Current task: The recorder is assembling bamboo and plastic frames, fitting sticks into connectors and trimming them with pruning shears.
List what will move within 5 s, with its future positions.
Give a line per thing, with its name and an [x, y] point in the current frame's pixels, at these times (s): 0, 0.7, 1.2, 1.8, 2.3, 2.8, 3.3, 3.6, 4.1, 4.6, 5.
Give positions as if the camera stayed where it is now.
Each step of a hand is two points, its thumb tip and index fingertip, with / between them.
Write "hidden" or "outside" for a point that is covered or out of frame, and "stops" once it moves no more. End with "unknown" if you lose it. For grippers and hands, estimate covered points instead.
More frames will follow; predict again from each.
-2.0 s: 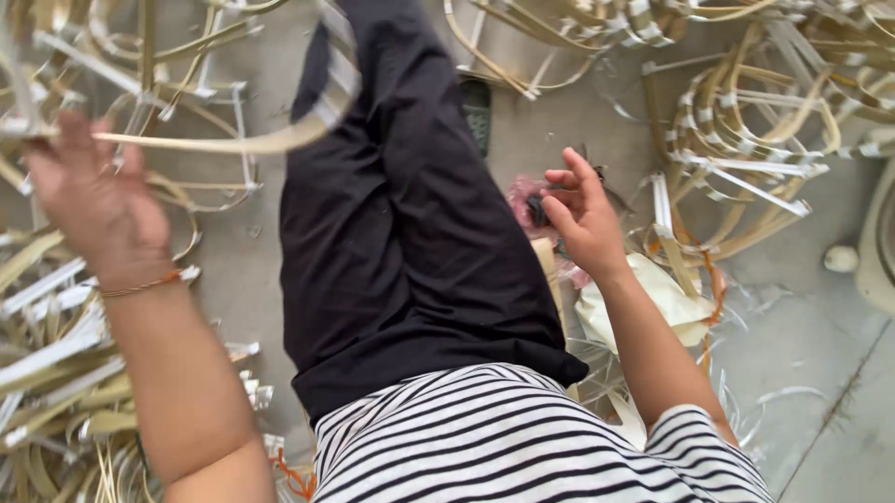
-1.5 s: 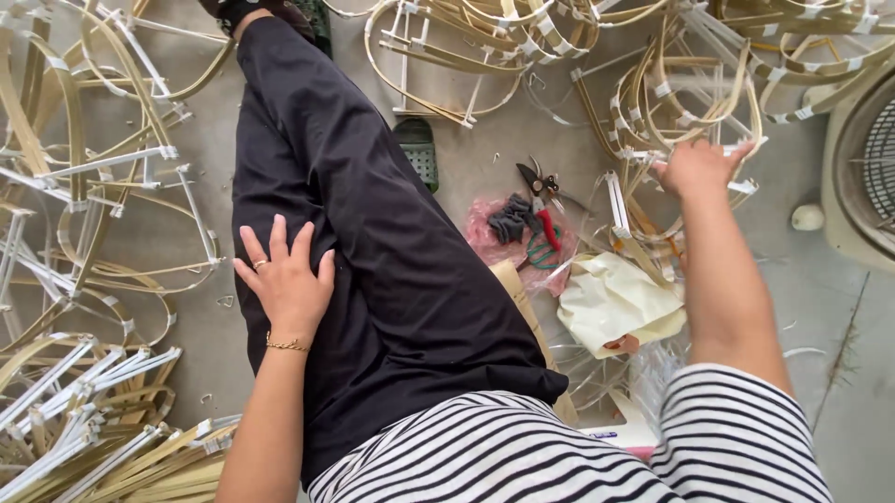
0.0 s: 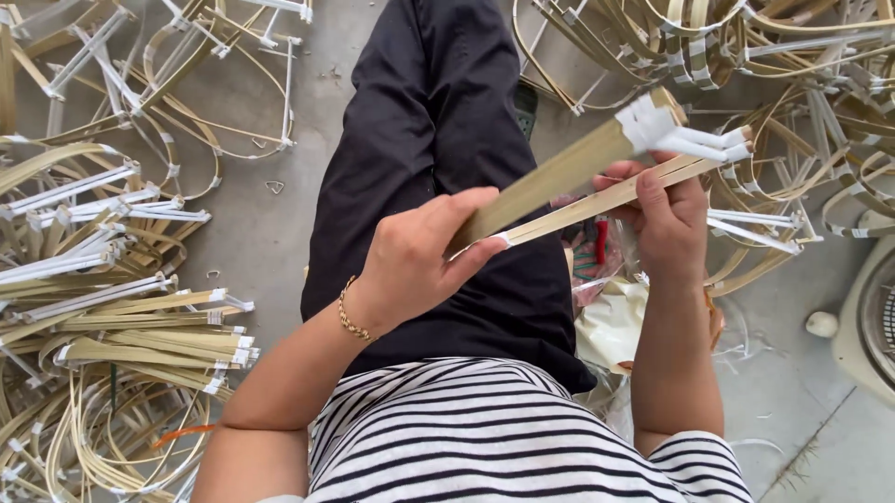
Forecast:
U-shaped bamboo frame with white crossbars: [594, 182] [546, 182] [486, 224] [471, 215] [441, 210] [491, 200] [454, 275] [447, 328] [424, 338] [423, 338] [410, 285]
red-handled pruning shears: [600, 238] [600, 238] [600, 238] [600, 238] [600, 238] [623, 183] [688, 174] [631, 176] [597, 198] [580, 212] [543, 202]
left hand: [502, 239]/[490, 190] [445, 204]/[436, 179] [403, 142]/[410, 126] [399, 130]/[413, 123] [431, 151]/[430, 169] [452, 181]/[460, 183] [479, 180]/[488, 188] [480, 207]/[477, 211] [465, 213]/[456, 220] [462, 217]/[466, 216] [415, 170]/[428, 155]
right hand: [650, 174]/[642, 156] [607, 206]/[608, 177] [535, 284]/[551, 246] [509, 312]/[521, 269] [614, 243]/[631, 232] [596, 223]/[648, 197] [655, 197]/[643, 195] [586, 241]/[597, 216] [567, 249]/[578, 219] [559, 246]/[576, 209] [527, 261]/[531, 230]

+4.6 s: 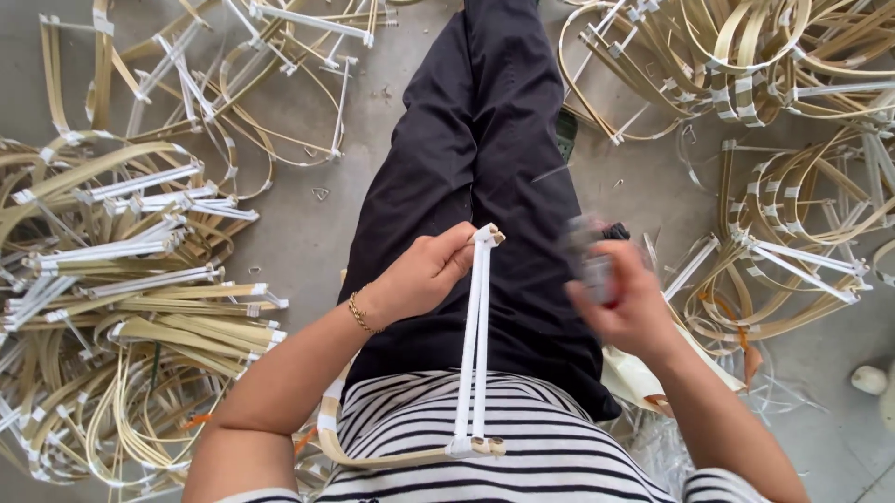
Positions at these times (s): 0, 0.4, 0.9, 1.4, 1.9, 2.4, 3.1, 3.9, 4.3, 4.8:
U-shaped bamboo frame with white crossbars: [427, 366] [418, 315] [447, 331] [442, 346] [435, 350] [411, 345] [417, 346] [393, 264] [365, 244] [273, 241]
red-handled pruning shears: [590, 258] [552, 247] [554, 181] [569, 285] [550, 285] [552, 266] [549, 276] [604, 220] [636, 273] hidden
left hand: [478, 252]/[483, 252] [438, 205]/[451, 192] [454, 251]/[469, 197] [480, 234]/[474, 242] [477, 243]/[472, 246] [469, 239]/[456, 264] [475, 244]/[464, 270] [462, 189]/[472, 203] [426, 145]/[451, 141] [405, 78]/[444, 59]
right hand: [573, 288]/[593, 253] [539, 300]/[545, 269] [512, 249]/[518, 209] [564, 317]/[570, 278] [552, 323]/[548, 291] [563, 327]/[548, 252] [560, 331]/[543, 250] [580, 257]/[589, 224] [619, 296]/[647, 287] [622, 282]/[631, 267]

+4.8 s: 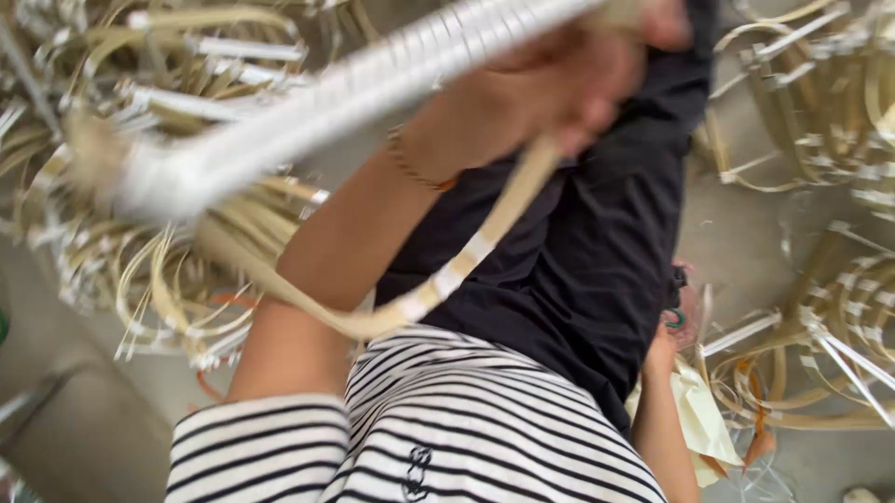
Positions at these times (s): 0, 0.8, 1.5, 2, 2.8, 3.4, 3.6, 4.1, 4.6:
U-shaped bamboo frame with white crossbars: [364, 168] outside outside hidden hidden hidden hidden hidden hidden
U-shaped bamboo frame with white crossbars: hidden [714, 120] [806, 238] [676, 176] [616, 226] [558, 239] [523, 272] [500, 313] [523, 313]
left hand: [608, 34]/[655, 27] [528, 168]/[527, 118] [743, 206]/[832, 167] [568, 112]/[594, 96] [550, 134]/[568, 115] [582, 171]/[618, 114] [574, 279]/[617, 251] [580, 380]/[594, 351] [581, 400]/[588, 373]
right hand: [649, 317]/[661, 306] [653, 192]/[670, 176] [837, 282]/[877, 244] [775, 296]/[749, 216] [665, 299]/[666, 275] [630, 294]/[661, 229] [665, 284]/[630, 301] [620, 366]/[611, 398] [594, 402]/[596, 435]

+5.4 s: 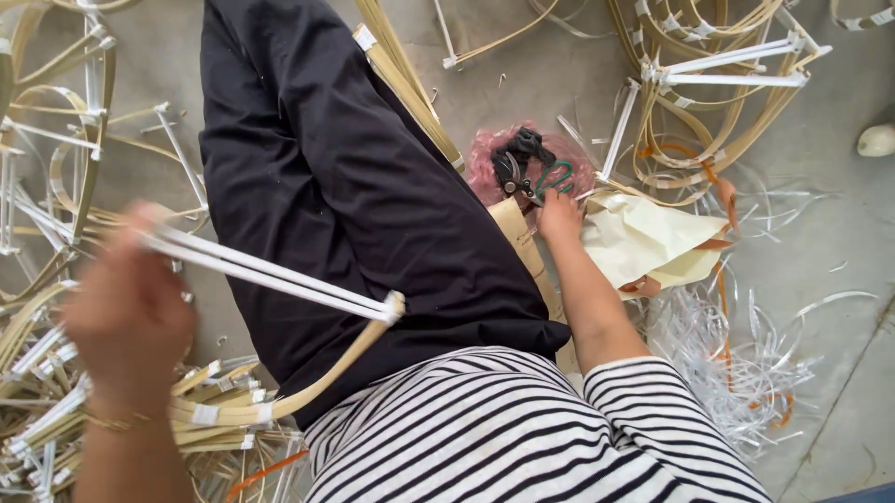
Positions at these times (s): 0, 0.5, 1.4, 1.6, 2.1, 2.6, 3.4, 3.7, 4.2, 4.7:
red-handled pruning shears: [517, 189] [486, 234] [433, 293] [425, 300] [415, 288] [390, 180] [389, 223] [416, 190] [379, 310] [379, 310]
U-shaped bamboo frame with white crossbars: [259, 321] [307, 431] [343, 474] [350, 476] [340, 448] [284, 287] [314, 381] [332, 384] [365, 319] [360, 312]
left hand: [139, 248]/[145, 225] [314, 282]/[332, 244] [306, 322]/[332, 299] [309, 324]/[334, 303] [321, 307]/[347, 291] [99, 261]/[70, 227] [269, 272]/[294, 300] [250, 280]/[279, 306] [300, 246]/[325, 249] [309, 243]/[335, 256]
right hand: [535, 214]/[549, 196] [511, 210]/[508, 186] [463, 362]/[414, 275] [460, 358]/[403, 279] [434, 330]/[395, 280] [395, 262]/[373, 208] [423, 260]/[377, 198] [415, 253]/[399, 183] [306, 262]/[296, 214] [290, 251]/[284, 226]

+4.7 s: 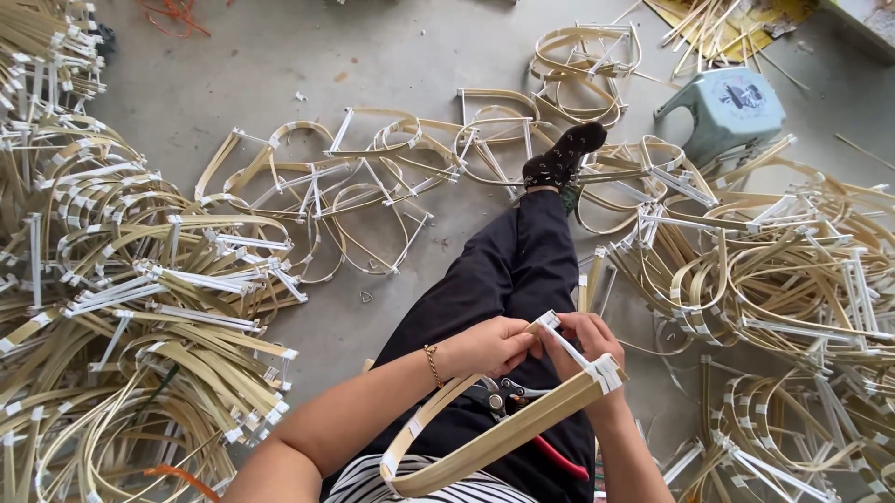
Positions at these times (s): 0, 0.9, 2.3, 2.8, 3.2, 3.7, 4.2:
U-shaped bamboo frame with white crossbars: [496, 405] [530, 345] [398, 83] stops
U-shaped bamboo frame with white crossbars: [592, 284] [592, 284] [592, 284] [592, 284] [586, 280] [700, 282] [698, 294]
U-shaped bamboo frame with white crossbars: hidden hidden hidden hidden hidden [646, 305] [633, 319]
left hand: [534, 338]/[535, 358] [455, 240]/[477, 262] [488, 300]/[484, 274] [488, 302]/[486, 277] [500, 296]/[498, 272] [497, 301]/[495, 279] [499, 303]/[499, 281]
right hand: [544, 330]/[557, 318] [588, 398]/[565, 393] [585, 354]/[593, 335] [576, 327]/[581, 313] [579, 299]/[588, 301] [691, 300]/[697, 286] [725, 305]/[730, 291]

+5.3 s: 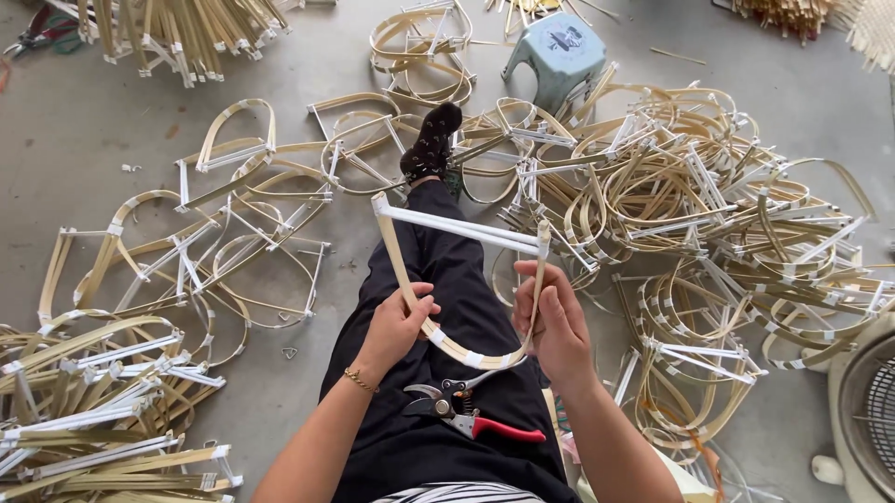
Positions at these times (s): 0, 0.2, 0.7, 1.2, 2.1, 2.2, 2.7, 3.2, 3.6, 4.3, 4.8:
red-handled pruning shears: [464, 414] [464, 414] [464, 414] [464, 414] [464, 414] [464, 414] [464, 414] [460, 422] [464, 418] [548, 340] [511, 372]
U-shaped bamboo frame with white crossbars: [461, 279] [458, 285] [440, 294] [423, 263] [438, 273] [439, 271] [434, 310] [368, 356] [328, 360] [337, 400] [377, 457]
left hand: [429, 298]/[431, 289] [425, 296]/[434, 300] [420, 303]/[432, 306] [412, 284]/[423, 278] [427, 293]/[441, 290] [429, 294]/[442, 291] [393, 260]/[405, 254] [376, 281]/[385, 283] [367, 298]/[379, 298] [394, 319]/[405, 320] [427, 349]/[445, 333]
right hand: [550, 288]/[523, 267] [535, 306]/[513, 284] [501, 339]/[489, 313] [495, 355]/[488, 335] [492, 372]/[488, 358] [491, 372]/[487, 358] [480, 392]/[477, 385] [463, 447]/[461, 393] [500, 454]/[476, 375] [558, 396]/[521, 371] [517, 414]/[502, 360]

